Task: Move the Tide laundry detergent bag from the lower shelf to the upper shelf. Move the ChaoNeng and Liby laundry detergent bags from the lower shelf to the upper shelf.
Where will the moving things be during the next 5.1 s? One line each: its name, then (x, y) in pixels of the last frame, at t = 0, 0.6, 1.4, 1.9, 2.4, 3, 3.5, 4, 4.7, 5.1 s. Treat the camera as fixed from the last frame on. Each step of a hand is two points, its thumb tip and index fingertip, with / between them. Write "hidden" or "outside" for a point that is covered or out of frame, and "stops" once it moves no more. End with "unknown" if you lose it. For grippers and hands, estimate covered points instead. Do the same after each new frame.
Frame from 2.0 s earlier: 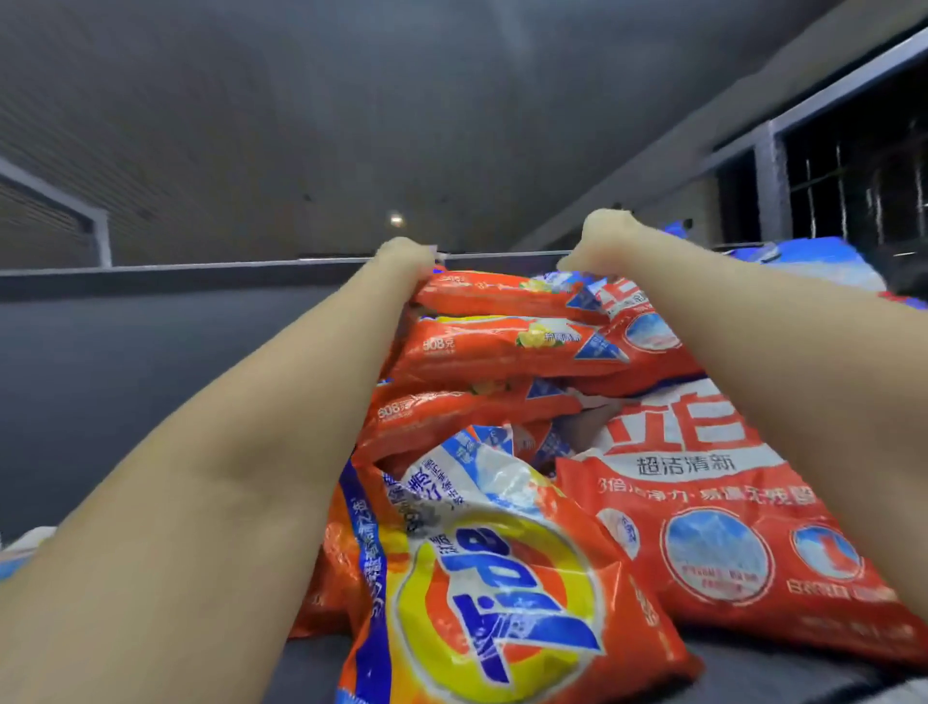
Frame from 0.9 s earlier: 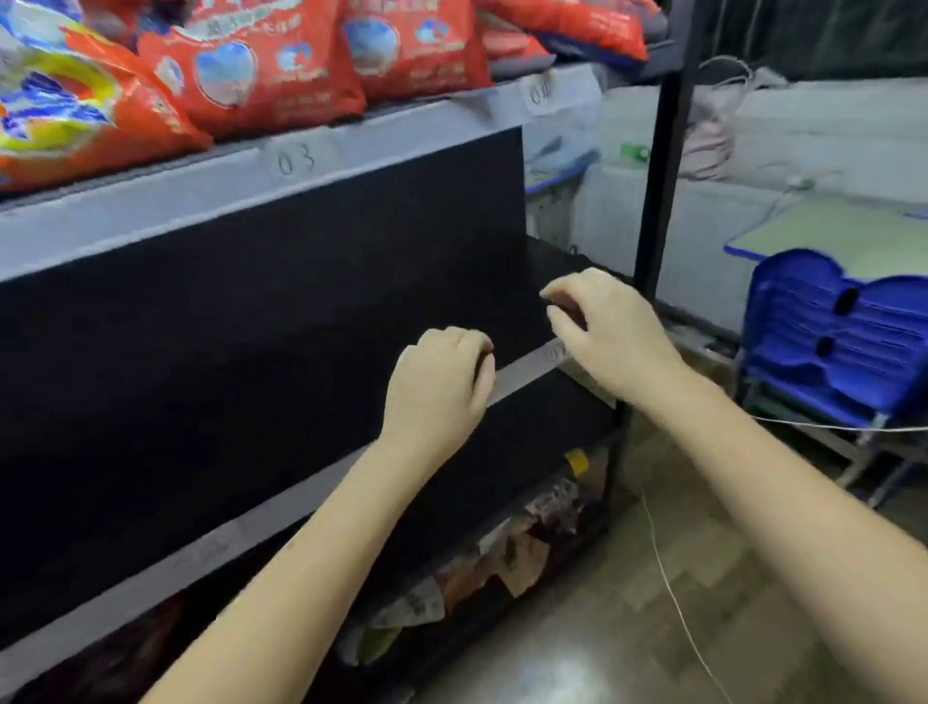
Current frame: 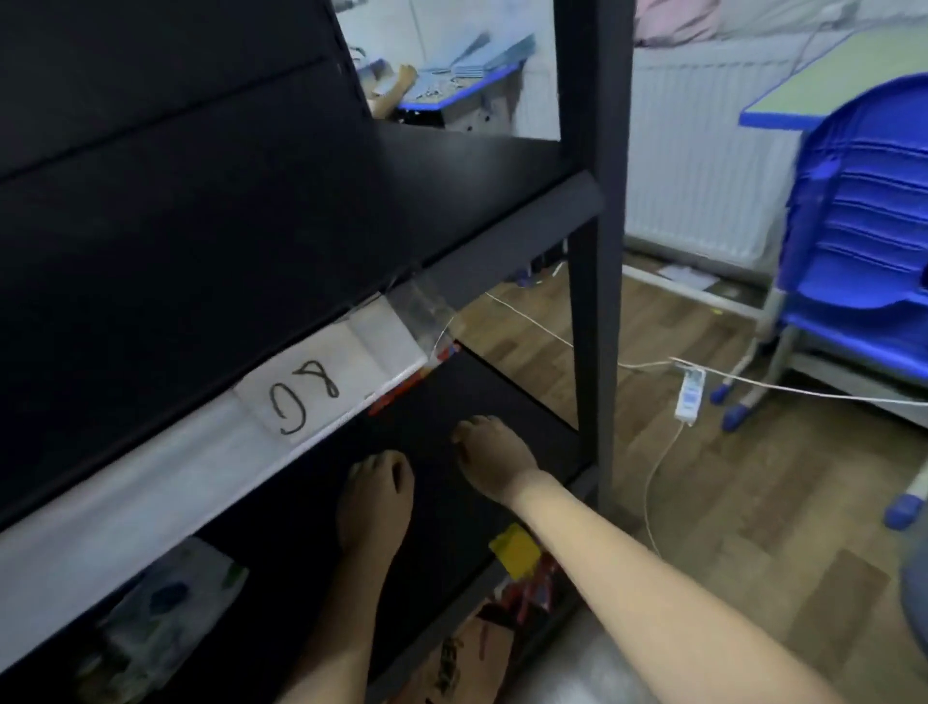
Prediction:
orange Tide detergent bag: (412, 382) (380, 334) (418, 460) (542, 640) hidden hidden hidden hidden hidden hidden
left hand: (400, 462)/(398, 459) (368, 363)/(342, 368) (384, 494)/(380, 487) (454, 652)/(460, 642) unknown
right hand: (459, 441)/(453, 431) (416, 346)/(425, 331) (469, 455)/(494, 455) (642, 667)/outside unknown

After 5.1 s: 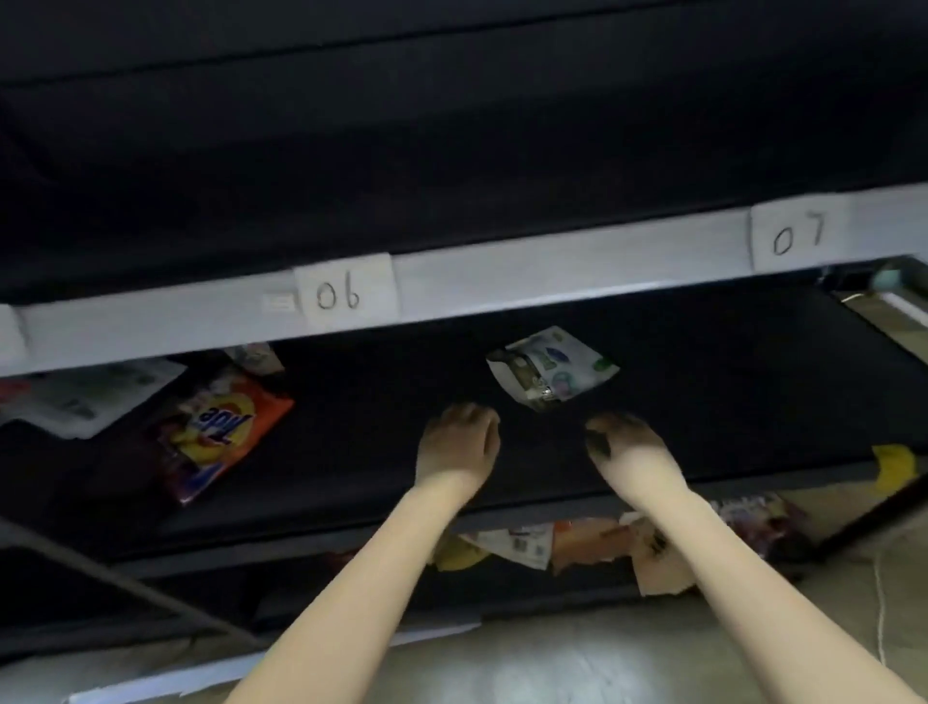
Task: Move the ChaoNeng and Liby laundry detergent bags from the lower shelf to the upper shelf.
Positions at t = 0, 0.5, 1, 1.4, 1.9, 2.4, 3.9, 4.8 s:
white ChaoNeng detergent pouch: (551, 367) (545, 371) (516, 369) (455, 379) (412, 376) (424, 376) hidden hidden
pink Liby detergent pouch: (255, 357) (255, 357) (255, 357) (255, 357) (241, 334) (267, 336) hidden hidden
left hand: (494, 421)/(496, 416) (485, 403)/(483, 394) (468, 400)/(464, 396) (322, 364)/(318, 358) (265, 335)/(218, 336) (278, 331)/(257, 324) unknown
right hand: (590, 434)/(584, 420) (566, 376)/(613, 368) (533, 365)/(543, 358) (467, 375)/(476, 357) (437, 375)/(439, 356) (455, 369)/(454, 367) unknown

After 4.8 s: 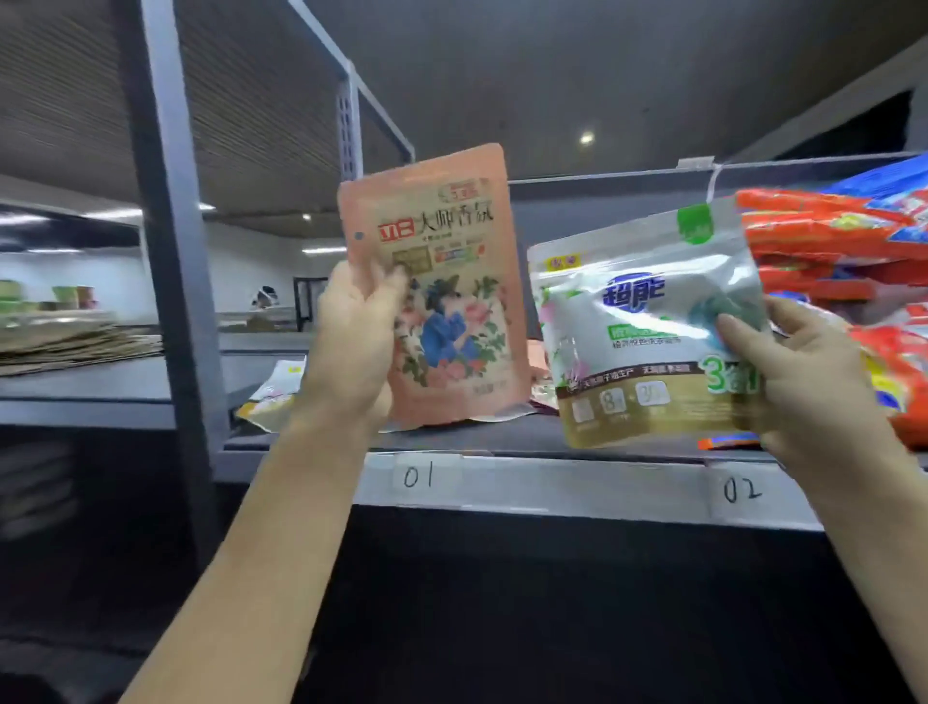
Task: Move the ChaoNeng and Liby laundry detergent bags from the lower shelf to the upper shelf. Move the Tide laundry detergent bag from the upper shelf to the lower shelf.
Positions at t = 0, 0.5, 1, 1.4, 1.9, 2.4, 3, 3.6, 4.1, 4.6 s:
white ChaoNeng detergent pouch: (650, 327) (479, 286) (429, 319) stops
pink Liby detergent pouch: (435, 287) (278, 213) (385, 218) (521, 333) (525, 347) stops
left hand: (398, 264)/(408, 245) (243, 202)/(246, 189) (357, 216)/(363, 205) (490, 275)/(489, 271) (524, 535)/(535, 502) outside outside outside outside outside
right hand: (714, 318)/(709, 299) (522, 291)/(513, 274) (523, 291)/(515, 304) (570, 343)/(565, 333) (610, 538)/(602, 494) outside outside outside outside outside

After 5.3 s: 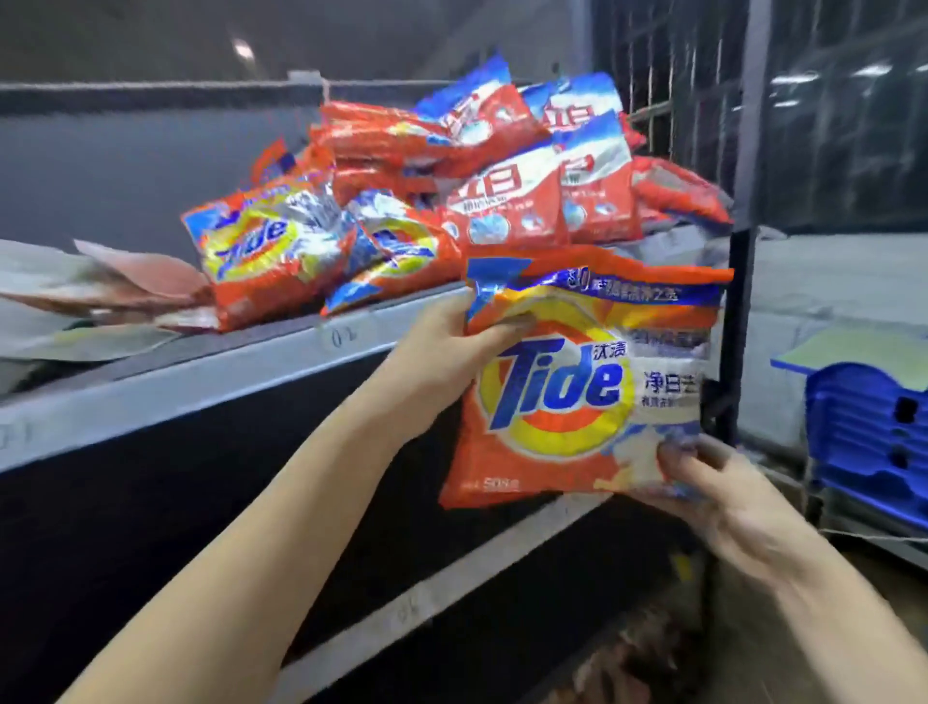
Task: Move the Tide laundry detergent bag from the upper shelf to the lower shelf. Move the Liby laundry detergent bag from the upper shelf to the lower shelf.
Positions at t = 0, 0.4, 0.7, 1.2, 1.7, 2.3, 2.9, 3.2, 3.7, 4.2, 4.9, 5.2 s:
orange Tide detergent bag: (583, 377) (363, 73) (232, 100) (291, 124) (358, 150) (358, 150) hidden hidden hidden hidden hidden hidden
red, white and blue Liby detergent bag: (597, 181) (597, 181) (597, 181) (597, 181) (597, 181) (607, 155) (794, 240) (757, 350) (668, 315) (615, 306) (597, 303) (611, 304)
left hand: (526, 324)/(540, 314) (306, 25)/(311, 31) (171, 80)/(147, 91) (354, 102)/(347, 114) (544, 161)/(532, 160) (571, 178)/(547, 160) (698, 245)/(693, 242) (676, 345)/(669, 353) (595, 321)/(600, 321) (558, 310)/(561, 309) (547, 322)/(536, 324) (572, 365)/(561, 363)
right hand: (694, 480)/(636, 441) (434, 131)/(427, 140) (294, 98)/(289, 94) (421, 114)/(409, 115) (608, 137)/(597, 131) (595, 155)/(597, 160) (822, 261)/(800, 262) (757, 364)/(747, 370) (667, 338)/(665, 335) (611, 325)/(611, 319) (591, 330)/(594, 331) (610, 349)/(606, 341)

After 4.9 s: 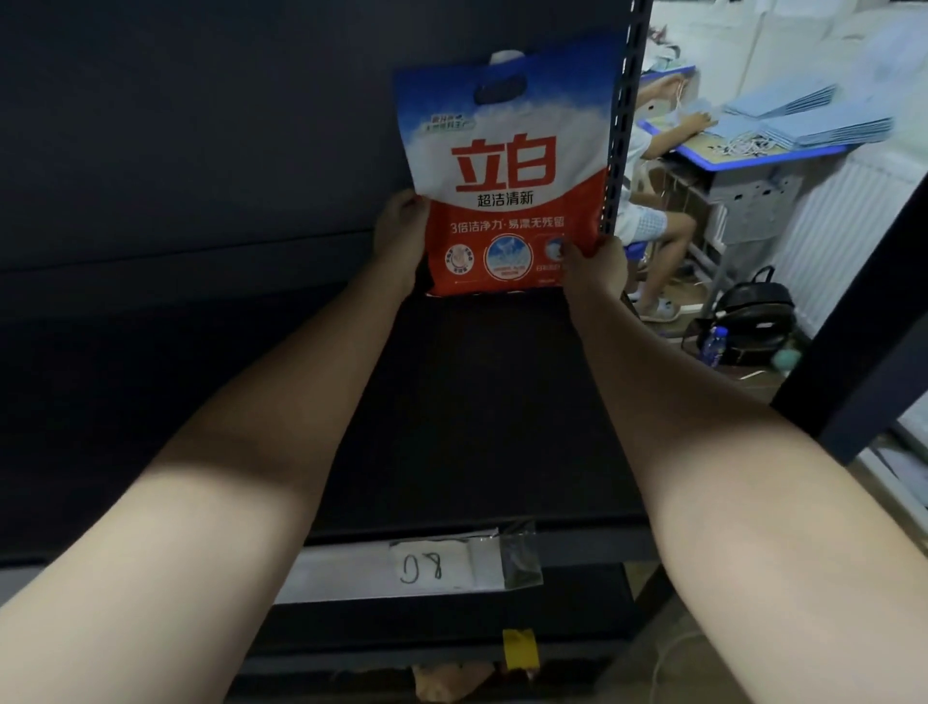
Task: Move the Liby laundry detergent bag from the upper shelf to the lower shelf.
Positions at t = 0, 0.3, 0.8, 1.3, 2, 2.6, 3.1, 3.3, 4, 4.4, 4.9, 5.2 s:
red, white and blue Liby detergent bag: (510, 174) (470, 188) (470, 188) (470, 188) (470, 188) (470, 188) (470, 188) (470, 188) (470, 188) (470, 188) hidden hidden
red, white and blue Liby detergent bag: hidden hidden hidden hidden hidden hidden hidden hidden (382, 645) (477, 269) (499, 204) (502, 208)
left hand: (429, 195)/(426, 193) (437, 310)/(435, 294) (369, 465)/(384, 427) unknown
right hand: (565, 238)/(585, 241) (559, 299)/(574, 274) (472, 486)/(479, 430) unknown

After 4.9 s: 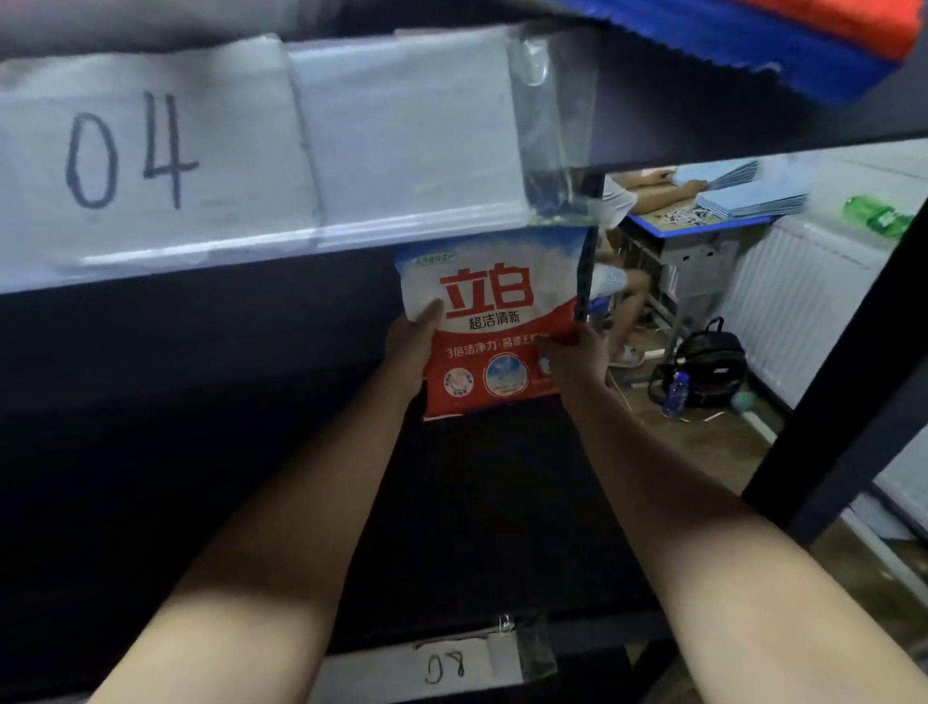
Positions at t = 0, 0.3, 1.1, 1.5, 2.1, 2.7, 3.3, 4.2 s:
red, white and blue Liby detergent bag: (783, 36) (783, 36) (783, 36) outside outside (503, 685) (476, 408) (490, 332)
left hand: (445, 301)/(449, 305) (424, 361)/(413, 358) unknown
right hand: (536, 334)/(550, 328) (555, 371)/(579, 357) unknown

